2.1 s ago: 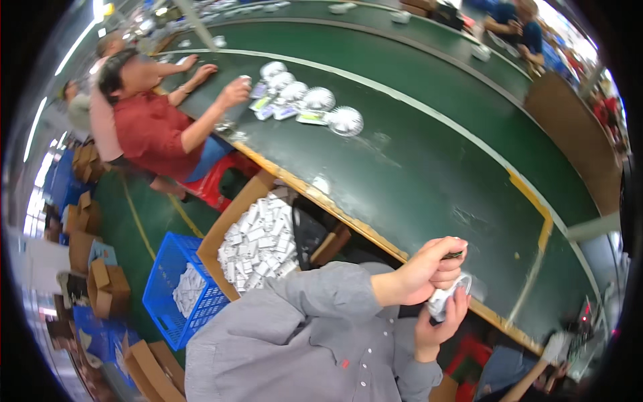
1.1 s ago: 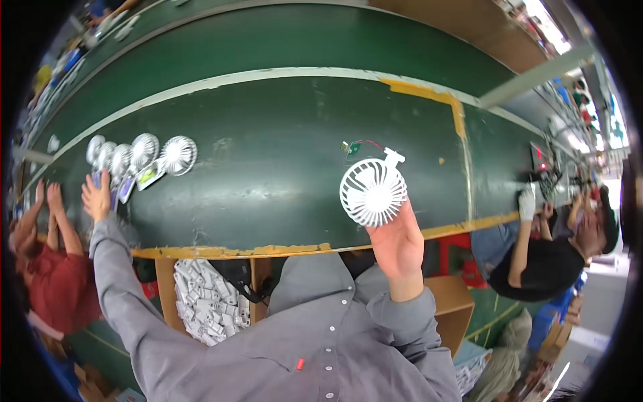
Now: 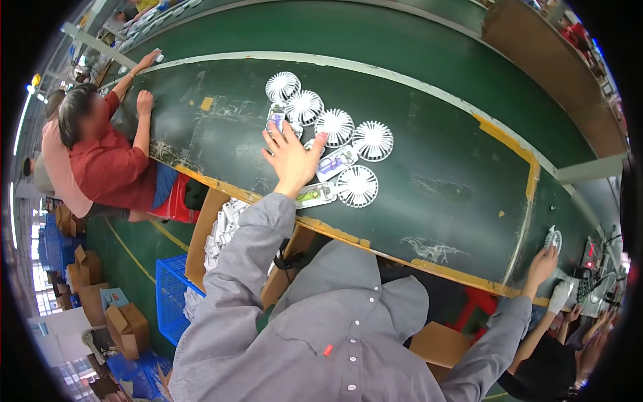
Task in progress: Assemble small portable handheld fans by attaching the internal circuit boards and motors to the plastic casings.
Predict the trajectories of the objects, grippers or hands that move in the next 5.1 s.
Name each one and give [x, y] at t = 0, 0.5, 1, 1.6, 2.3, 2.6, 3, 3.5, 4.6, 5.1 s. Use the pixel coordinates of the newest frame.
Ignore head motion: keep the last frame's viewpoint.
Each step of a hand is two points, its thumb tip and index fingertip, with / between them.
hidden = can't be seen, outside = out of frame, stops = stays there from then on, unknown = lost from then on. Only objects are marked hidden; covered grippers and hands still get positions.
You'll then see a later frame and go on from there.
white handheld fan with green battery: [347, 189] [374, 229] [427, 260] [432, 291] [449, 293] [455, 312] [413, 355] [389, 321] [439, 310] [517, 267]
white handheld fan with purple battery: [363, 148] [402, 165] [402, 165] [402, 165] [402, 165] [402, 165] [402, 165] [402, 165] [402, 165] [407, 169]
white handheld fan with purple battery: [333, 130] [364, 150] stops
white handheld fan with green battery: [302, 112] [336, 128] stops
white handheld fan with purple battery: [281, 94] [314, 102] stops
left hand: [321, 138]/[279, 123] [339, 235]/[346, 208] [416, 284]/[430, 271] [414, 326]/[458, 304] [430, 320]/[449, 280] [422, 327]/[443, 321] [414, 332]/[416, 332] [404, 349]/[406, 351] [405, 233]/[411, 223] [384, 204]/[389, 183]
right hand: [544, 245]/[552, 240] [443, 278]/[459, 267] [441, 307]/[435, 286] [428, 318]/[455, 306] [429, 323]/[425, 316] [433, 326]/[431, 323] [419, 333]/[418, 338] [410, 361]/[410, 368] [446, 311]/[442, 282] [511, 268]/[520, 265]

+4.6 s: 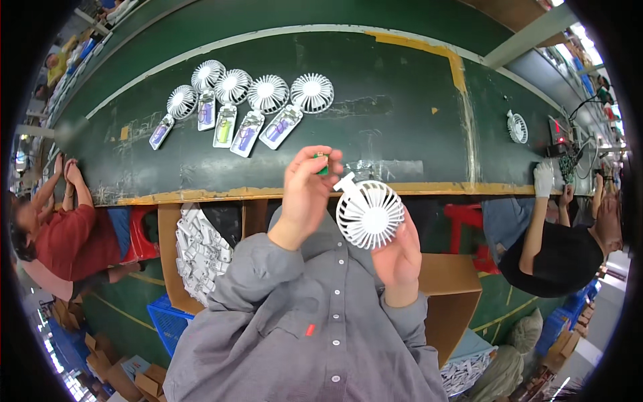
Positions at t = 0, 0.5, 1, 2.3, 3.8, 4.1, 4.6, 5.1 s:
white handheld fan with green battery: [370, 213] [474, 155] [509, 137] hidden hidden hidden hidden hidden
white handheld fan with purple battery: [304, 102] [307, 104] [333, 108] [372, 203] [342, 327] [330, 300] [313, 276] [311, 216]
left hand: [318, 159]/[322, 147] [298, 147]/[294, 124] [318, 120]/[345, 96] [355, 212]/[383, 175] [357, 260]/[367, 260] [367, 270]/[375, 270] [376, 233]/[386, 224] [277, 170]/[280, 155]
right hand: [405, 225]/[388, 197] [471, 163]/[480, 157] [396, 159]/[404, 141] [391, 266]/[380, 263] [393, 286]/[393, 300] [392, 277]/[389, 279] [425, 261]/[427, 254] [384, 204]/[365, 177]

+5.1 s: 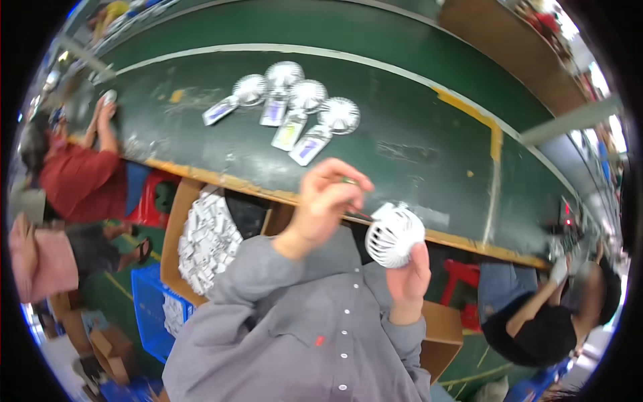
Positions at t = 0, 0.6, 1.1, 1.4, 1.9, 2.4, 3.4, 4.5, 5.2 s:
white handheld fan with purple battery: [395, 236] [493, 221] [540, 222] stops
white handheld fan with purple battery: [243, 94] [253, 94] [267, 82] [401, 166] [445, 236] [415, 228] [401, 310] [341, 313] hidden
left hand: [353, 189]/[359, 177] [241, 114]/[232, 105] [271, 105]/[293, 101] [414, 211]/[421, 179] [443, 271]/[449, 238] [408, 239]/[406, 221] [402, 285]/[405, 280] [379, 304]/[381, 300] [368, 261]/[371, 257]
right hand: [422, 245]/[410, 218] [491, 228]/[495, 225] [490, 206]/[502, 199] [434, 230]/[445, 205] [426, 262]/[443, 247] [442, 289]/[451, 258] [407, 281]/[403, 273] [384, 296]/[387, 312] [417, 346]/[425, 343]

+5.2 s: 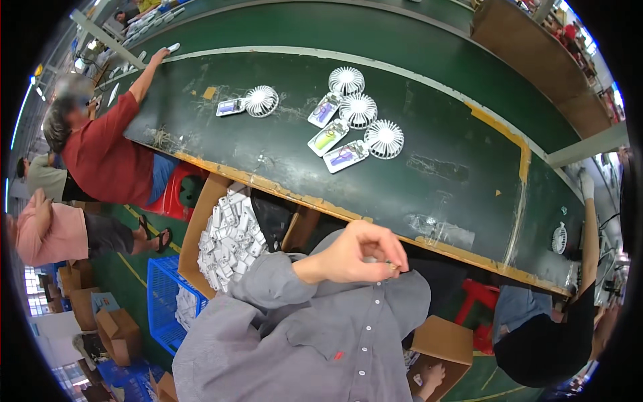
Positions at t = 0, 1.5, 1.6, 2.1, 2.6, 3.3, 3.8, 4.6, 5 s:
white handheld fan with purple battery: [254, 103] [301, 76] [335, 90] [431, 205] [453, 298] [415, 323] [437, 323] [467, 303] [479, 293]
left hand: [392, 273]/[395, 268] [276, 79]/[293, 64] [298, 88]/[335, 73] [395, 192]/[425, 193] [442, 296]/[463, 286] [426, 291]/[444, 286] [431, 308]/[447, 307] [463, 327]/[475, 327] [372, 162]/[372, 136]
right hand: [430, 358]/[439, 355] [534, 217]/[555, 217] [515, 203]/[541, 193] [483, 287]/[476, 272] [493, 314]/[454, 307] [423, 307]/[413, 312] [451, 318]/[436, 324] [438, 311]/[448, 294] [481, 287]/[469, 268]

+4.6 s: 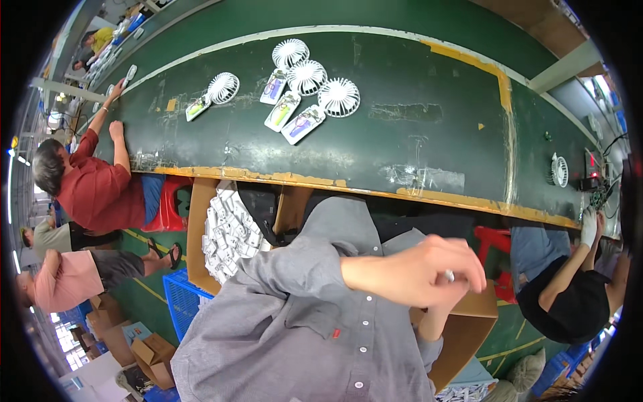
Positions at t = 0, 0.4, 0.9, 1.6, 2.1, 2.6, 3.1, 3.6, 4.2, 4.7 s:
white handheld fan with purple battery: [331, 105] [331, 105] [364, 121] [379, 115] [419, 182] [431, 237] [410, 219] [409, 221] [417, 268] [364, 237]
white handheld fan with purple battery: [464, 254] [477, 242] [511, 232] [513, 183] [539, 152] stops
left hand: [458, 284]/[472, 283] [328, 122]/[320, 96] [367, 145]/[359, 143] [365, 119]/[363, 117] [417, 175]/[414, 171] [416, 269]/[430, 222] [402, 249]/[419, 196] [399, 248]/[428, 191] [410, 250]/[434, 232] [416, 264]/[423, 260]
right hand: [438, 267]/[448, 248] [480, 234]/[462, 214] [505, 226]/[494, 211] [516, 195]/[507, 200] [437, 193]/[479, 141] [456, 238]/[485, 204] [455, 254]/[472, 226] [420, 269]/[409, 257] [428, 247]/[416, 249] [433, 261]/[425, 270]

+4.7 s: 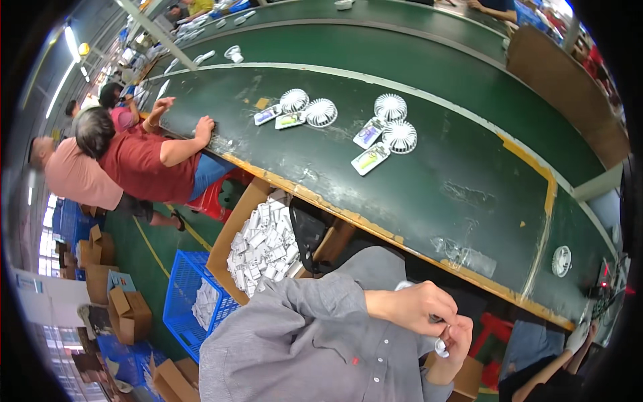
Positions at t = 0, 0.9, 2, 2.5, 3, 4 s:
white handheld fan with purple battery: [410, 290] [457, 323] [535, 285] [573, 276] [573, 280] hidden
white handheld fan with green battery: [392, 143] [392, 143] [411, 172] [430, 192] [457, 241] [446, 287]
left hand: [443, 324]/[450, 322] [465, 308]/[473, 307] [399, 183]/[421, 158] [424, 201]/[437, 173] [448, 251]/[456, 217] [445, 300]/[457, 291]
right hand: [454, 327]/[444, 333] [443, 335]/[479, 324] [533, 281]/[527, 271] [559, 268]/[562, 269] [463, 267]/[475, 263] [457, 292]/[447, 294]

